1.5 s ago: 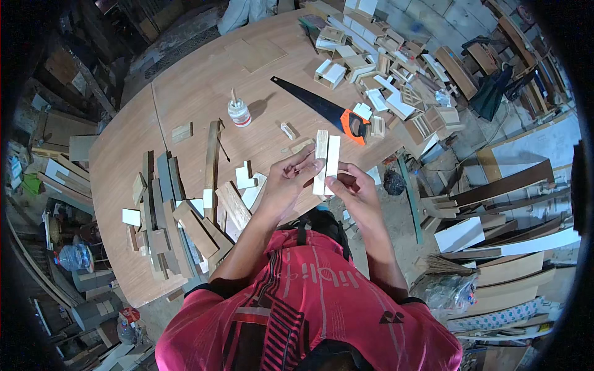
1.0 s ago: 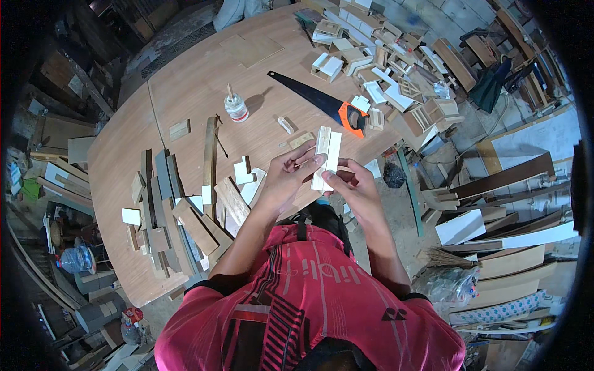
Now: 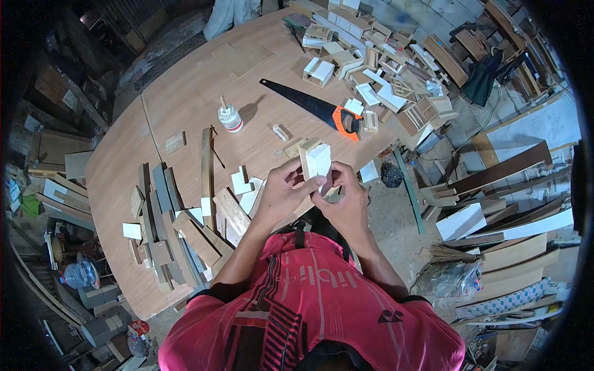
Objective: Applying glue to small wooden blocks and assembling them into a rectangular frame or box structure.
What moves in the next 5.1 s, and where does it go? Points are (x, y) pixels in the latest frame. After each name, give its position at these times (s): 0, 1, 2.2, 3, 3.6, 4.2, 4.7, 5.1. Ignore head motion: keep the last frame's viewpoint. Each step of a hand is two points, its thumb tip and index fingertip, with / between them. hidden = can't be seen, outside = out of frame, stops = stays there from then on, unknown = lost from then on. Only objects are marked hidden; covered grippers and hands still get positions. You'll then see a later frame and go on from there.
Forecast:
white-faced wooden block: (319, 163) (329, 168) (333, 168) (333, 168) (328, 169) (331, 167) (342, 164) (340, 179)
white-faced wooden block: (306, 163) (329, 184) hidden (332, 153) (330, 152) (330, 152) (345, 147) (340, 161)
left hand: (321, 179)/(318, 162) (307, 186)/(301, 148) (310, 188)/(302, 151) (310, 182)/(302, 148) (300, 176)/(293, 146) (302, 178)/(296, 148) (310, 182)/(301, 149) (311, 179)/(303, 144)
right hand: (312, 192)/(331, 165) (340, 184)/(350, 153) (348, 196)/(358, 152) (356, 165)/(354, 147) (342, 187)/(353, 147) (351, 170)/(353, 147) (361, 173)/(369, 144) (359, 184)/(366, 153)

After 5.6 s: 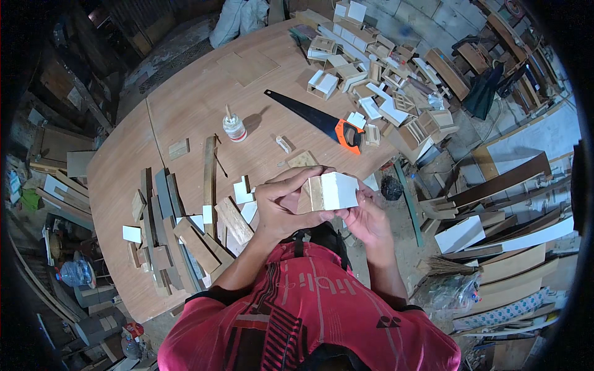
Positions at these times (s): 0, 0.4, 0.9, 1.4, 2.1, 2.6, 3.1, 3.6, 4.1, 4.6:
white-faced wooden block: (339, 191) (334, 189) (317, 174) (315, 180) (318, 194) (345, 189) (345, 180) (346, 178) (328, 171) (330, 173)
white-faced wooden block: (315, 194) (309, 191) (313, 190) (310, 198) (283, 188) (350, 173) (348, 163) (311, 169) (300, 175) (294, 178)
left hand: (329, 220)/(318, 166) (326, 215)/(319, 163) (291, 178)/(298, 150) (291, 191)/(297, 154) (299, 215)/(299, 165) (323, 201)/(314, 169) (315, 191)/(304, 169) (316, 192)/(300, 164) (307, 172)/(305, 161) (292, 168)/(292, 171)
right hand: (361, 193)/(342, 176) (357, 192)/(342, 174) (331, 206)/(338, 176) (330, 211)/(336, 179) (343, 204)/(325, 187) (351, 211)/(365, 173) (357, 194)/(380, 169) (366, 185)/(370, 169) (337, 184)/(345, 170) (325, 187)/(331, 181)

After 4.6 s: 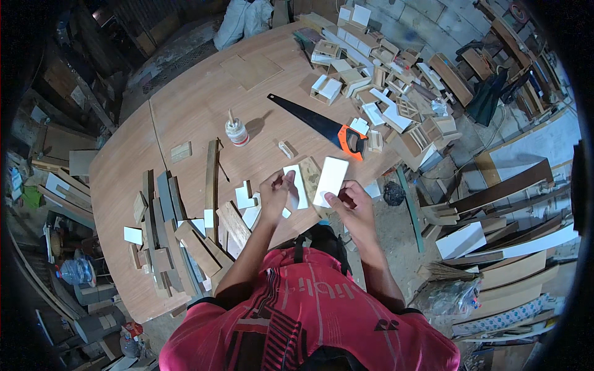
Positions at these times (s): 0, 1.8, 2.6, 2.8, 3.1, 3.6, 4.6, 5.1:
white-faced wooden block: (331, 182) (344, 142) (396, 202) (397, 212) (403, 213) (404, 205) (406, 218) (411, 218)
white-faced wooden block: (295, 186) (311, 182) hidden hidden hidden hidden hidden hidden
plywood sanding board with red sandpaper: (313, 183) (385, 149) (470, 233) (471, 246) (480, 253) (487, 253) (470, 262) (473, 274)
left hand: (293, 175)/(293, 179) (348, 143)/(344, 139) (383, 211)/(408, 192) (387, 226)/(413, 208) (393, 222)/(417, 208) (391, 212)/(415, 198) (396, 225)/(415, 213) (399, 232)/(419, 217)
right hand: (326, 196)/(332, 190) (375, 176)/(357, 170) (407, 237)/(416, 208) (409, 242)/(418, 214) (418, 243)/(425, 215) (420, 243)/(432, 215) (410, 249)/(424, 227) (413, 254)/(431, 234)

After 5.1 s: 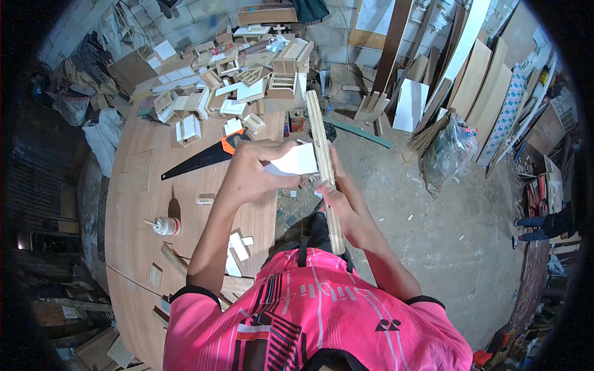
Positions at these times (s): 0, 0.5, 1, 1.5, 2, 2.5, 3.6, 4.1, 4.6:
white-faced wooden block: (293, 160) (305, 157) (303, 160) (301, 163) (301, 165) (306, 165) (301, 159) (306, 164) (293, 151)
plywood sanding board with red sandpaper: (325, 171) (334, 156) (333, 164) (335, 172) (333, 165) (334, 162) (328, 159) (337, 171) (361, 164)
left hand: (297, 180)/(300, 151) (308, 175)/(312, 149) (308, 178)/(304, 149) (302, 180)/(307, 147) (303, 184)/(303, 150) (307, 184)/(310, 154) (299, 175)/(302, 146) (306, 181)/(310, 150) (300, 175)/(299, 138)
right hand: (324, 184)/(330, 148) (336, 167)/(332, 139) (334, 171)/(331, 146) (339, 182)/(341, 148) (335, 178)/(338, 138) (336, 175)/(340, 140) (330, 167)/(330, 139) (341, 181)/(338, 147) (371, 177)/(357, 146)

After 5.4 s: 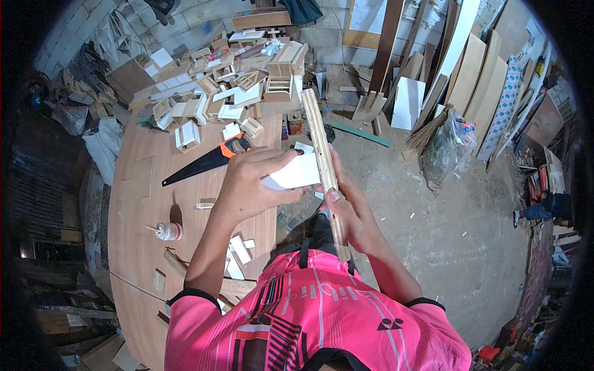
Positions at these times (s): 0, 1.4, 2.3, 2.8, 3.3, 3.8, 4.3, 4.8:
white-faced wooden block: (293, 173) (292, 163) (298, 162) (297, 166) (292, 160) (302, 169) stops
plywood sanding board with red sandpaper: (326, 173) (326, 175) (326, 158) (330, 168) (328, 175) (338, 156) (327, 163) (329, 158)
left hand: (296, 190)/(295, 153) (294, 179)/(295, 148) (300, 179)/(298, 145) (302, 183)/(300, 148) (299, 182)/(298, 148) (304, 187)/(307, 152) stops
right hand: (328, 194)/(333, 151) (328, 185)/(333, 146) (334, 179)/(334, 139) (333, 182)/(335, 143) (331, 186)/(334, 150) (344, 165)/(334, 137) (333, 171)/(332, 138) (332, 172)/(334, 140)

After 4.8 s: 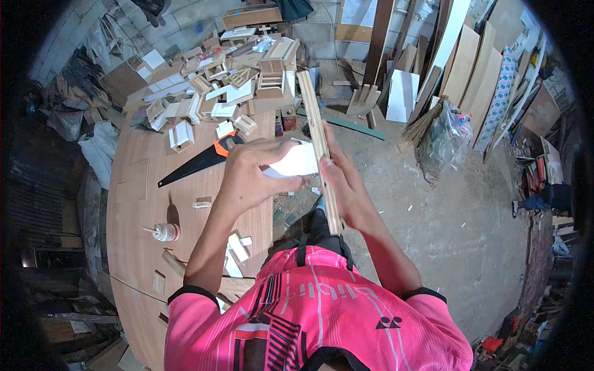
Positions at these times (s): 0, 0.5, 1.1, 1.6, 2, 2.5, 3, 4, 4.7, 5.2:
white-faced wooden block: (292, 161) (300, 172) (289, 162) (293, 170) (301, 182) (292, 163) (299, 171) (290, 158) (292, 162) (295, 167)
plywood sanding board with red sandpaper: (320, 152) (327, 157) (323, 172) (333, 171) (330, 168) (327, 177) (328, 166) (324, 167) (322, 158) (323, 160)
left hand: (292, 179)/(294, 145) (298, 187)/(302, 155) (293, 181)/(293, 148) (298, 192)/(298, 153) (300, 195)/(305, 161) (299, 185)/(304, 153) (301, 191)/(299, 158) (300, 175)/(298, 146) (293, 180)/(299, 150) (293, 182)/(298, 152)
right hand: (323, 166)/(325, 133) (328, 171)/(331, 131) (328, 185)/(328, 150) (340, 189)/(336, 153) (334, 181)/(332, 145) (334, 183)/(327, 155) (330, 180)/(332, 146) (329, 169)/(322, 148) (324, 172)/(328, 138) (324, 171)/(325, 138)

